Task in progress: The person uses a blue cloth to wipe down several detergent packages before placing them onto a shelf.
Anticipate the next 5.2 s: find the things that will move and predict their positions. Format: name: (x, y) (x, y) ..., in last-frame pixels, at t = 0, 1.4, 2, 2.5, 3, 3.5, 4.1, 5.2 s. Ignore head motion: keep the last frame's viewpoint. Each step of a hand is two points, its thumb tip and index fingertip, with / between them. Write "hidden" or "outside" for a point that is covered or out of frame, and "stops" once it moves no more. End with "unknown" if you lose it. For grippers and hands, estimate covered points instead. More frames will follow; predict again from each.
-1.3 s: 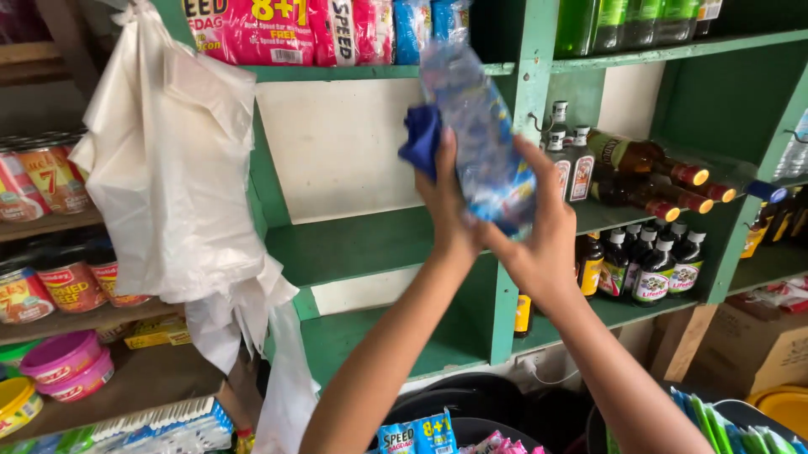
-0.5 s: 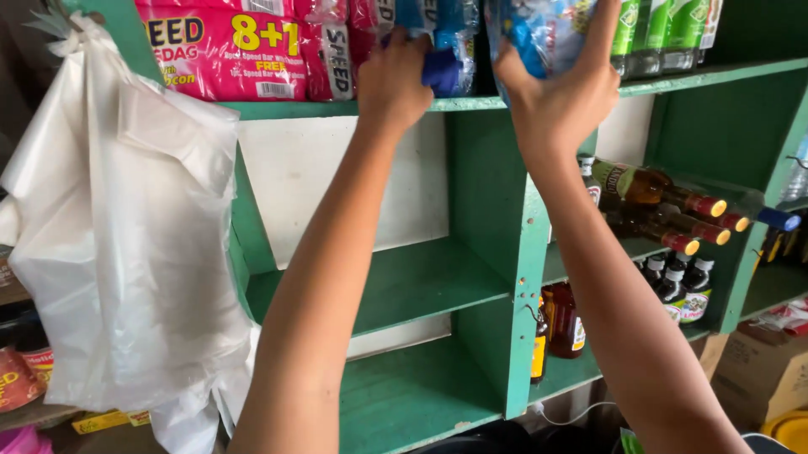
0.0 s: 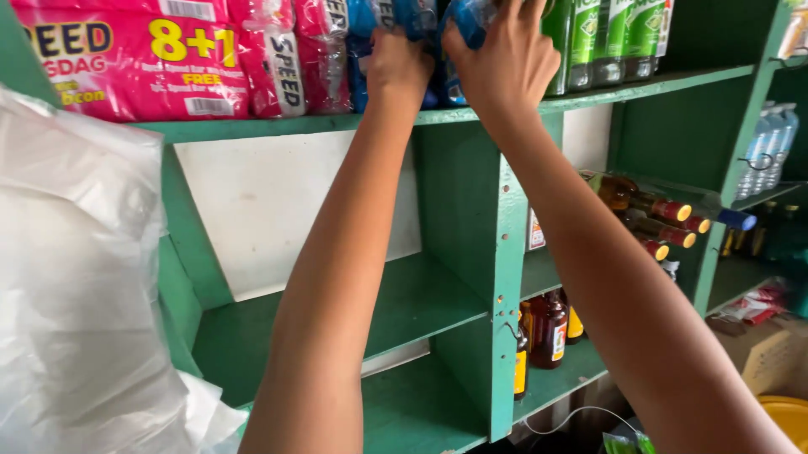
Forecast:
blue cloth: (429, 91) (431, 90) (440, 85) (445, 87) (430, 93) (437, 83) (400, 267) outside
blue Speed detergent pack: (470, 44) (485, 51) (461, 79) (463, 75) (469, 63) (462, 65) (533, 61) hidden
left hand: (416, 62)/(415, 62) (409, 85)/(410, 55) (430, 80)/(429, 67) (415, 77)/(419, 57) (406, 95)/(423, 79) (416, 96)/(440, 60) (413, 281)/(395, 245) outside
right hand: (452, 25)/outside (457, 83)/(463, 73) (468, 101)/(463, 32) (469, 74)/(461, 38) (462, 94)/(466, 80) (450, 97)/(454, 77) (483, 312)/(469, 258) outside

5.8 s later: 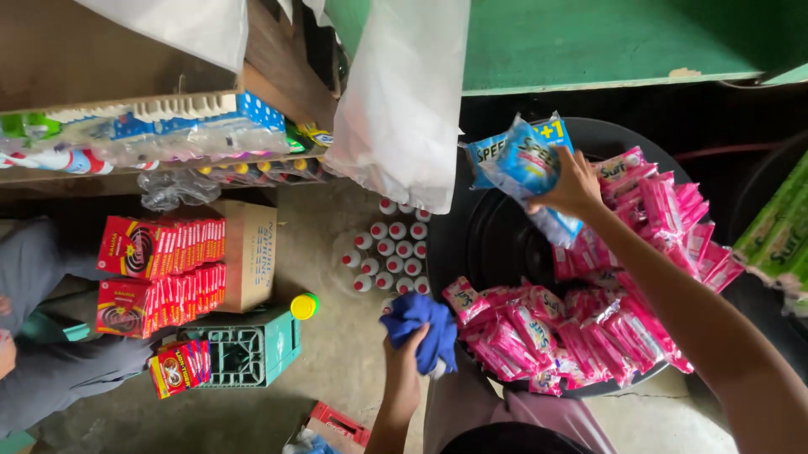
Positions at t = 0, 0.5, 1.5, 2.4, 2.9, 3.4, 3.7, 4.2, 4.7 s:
blue cloth: (423, 328) (723, 352) (627, 252) (611, 293) (584, 316) (580, 332) (573, 333) outside outside
blue Speed detergent pack: (537, 177) (647, 234) (682, 355) (731, 276) (686, 320) (683, 326) (709, 336) (777, 294) (708, 294)
left hand: (421, 322)/(413, 310) (694, 389)/(760, 345) (657, 272)/(638, 237) (647, 336)/(686, 278) (621, 364)/(655, 325) (623, 367)/(662, 315) (608, 350)/(656, 310) outside (768, 321)/outside
right hand: (531, 208)/(549, 150) (690, 263)/(628, 243) (711, 370)/(718, 272) unknown

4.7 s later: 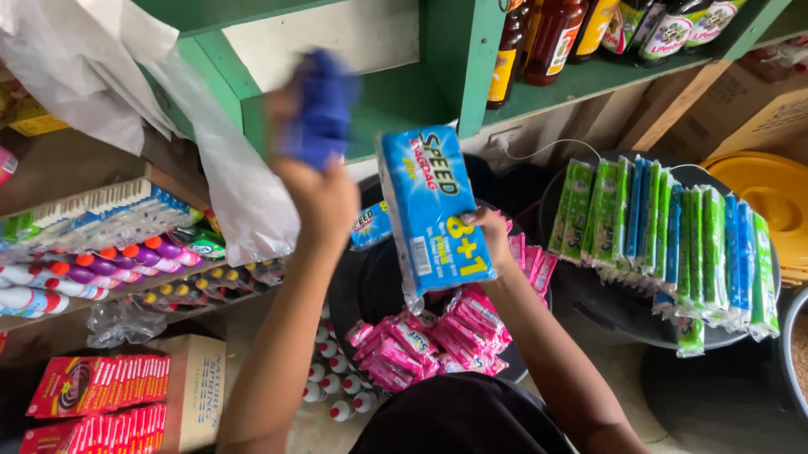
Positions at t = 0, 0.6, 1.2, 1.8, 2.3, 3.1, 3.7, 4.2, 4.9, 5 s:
blue cloth: (321, 111) (438, 182) (379, 160) (306, 69) outside outside outside outside (425, 232) (420, 277)
blue Speed detergent pack: (436, 212) (438, 253) (445, 215) (395, 82) outside outside outside outside hidden hidden
left hand: (341, 149)/(336, 115) (454, 226)/(461, 186) (395, 172)/(395, 155) (346, 51)/(380, 35) outside outside outside outside (404, 224)/(404, 227) (393, 266)/(401, 270)
right hand: (475, 215)/(436, 209) (494, 215)/(447, 201) (469, 224)/(450, 184) (429, 116)/outside outside unknown

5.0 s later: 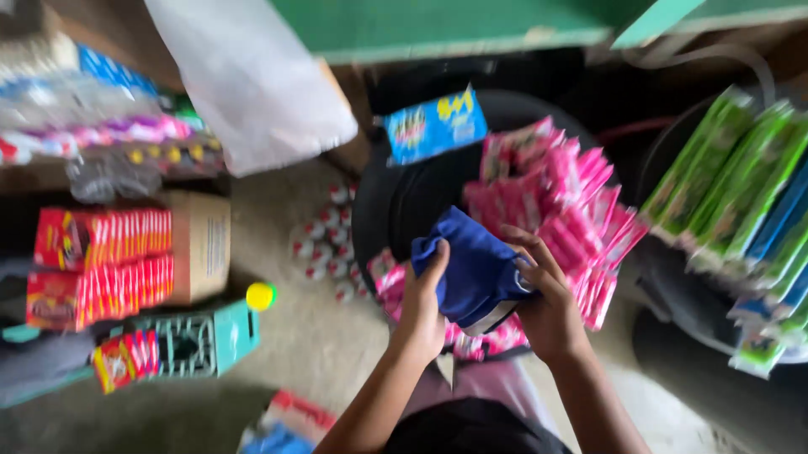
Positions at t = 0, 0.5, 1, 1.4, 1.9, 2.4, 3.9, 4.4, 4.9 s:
blue cloth: (473, 269) (408, 276) (370, 268) (384, 246) (362, 235) (319, 264) (599, 257) (581, 221) (508, 208)
blue Speed detergent pack: (434, 126) (434, 126) (434, 126) (434, 126) (434, 126) (418, 93) (554, 330) (538, 302) (538, 272)
left hand: (443, 246)/(448, 240) (393, 273)/(396, 265) (347, 242)/(341, 237) (367, 243)/(353, 231) (341, 222)/(349, 221) (318, 273)/(312, 254) (609, 341)/(617, 313) (579, 287)/(597, 256) (516, 225)/(500, 197)
right hand: (524, 265)/(507, 233) (428, 291)/(443, 272) (417, 308)/(422, 303) (413, 239)/(426, 211) (410, 227)/(405, 171) (436, 128)/(418, 71) (588, 292)/(605, 278) (563, 227)/(595, 234) (556, 214)/(522, 203)

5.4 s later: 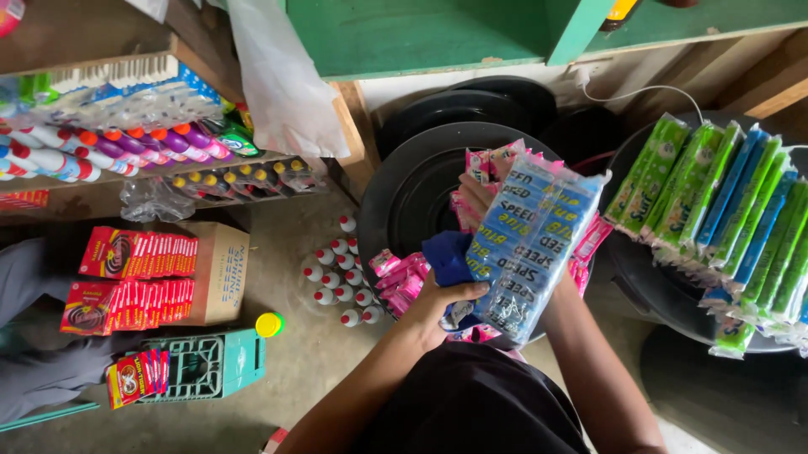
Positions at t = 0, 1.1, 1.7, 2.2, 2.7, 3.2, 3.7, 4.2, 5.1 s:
blue cloth: (451, 262) (578, 101) (663, 163) (553, 158) (573, 104) (591, 295) outside (442, 206) hidden
blue Speed detergent pack: (530, 250) (549, 222) (573, 249) (586, 200) (597, 187) (636, 162) (603, 228) (598, 228) hidden
left hand: (483, 287)/(479, 256) (541, 151)/(596, 96) (657, 238)/(695, 193) (565, 205)/(579, 150) (570, 140)/(567, 72) (620, 325)/(690, 339) (690, 32)/outside (478, 120)/(516, 62) unknown
right hand: (533, 186)/(502, 157) (611, 197)/(548, 177) (622, 183)/(585, 157) (651, 157)/(582, 135) (672, 158)/(597, 115) (709, 197)/(682, 150) (706, 196)/(634, 165) (705, 82)/(592, 138) unknown

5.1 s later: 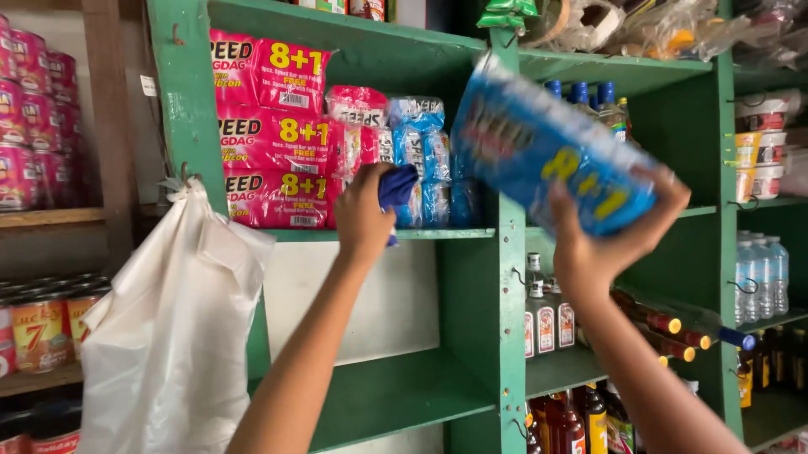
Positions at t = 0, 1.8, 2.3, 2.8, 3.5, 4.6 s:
blue cloth: (396, 192) (400, 168) (368, 142) (359, 151) (349, 156) (341, 214)
blue Speed detergent pack: (555, 151) hidden hidden (441, 122) (452, 114) (451, 125)
left hand: (390, 202)/(389, 167) (392, 176)/(394, 147) (406, 128)/(402, 123) (398, 134)/(395, 128) (389, 141)/(401, 121) (353, 206)/(367, 184)

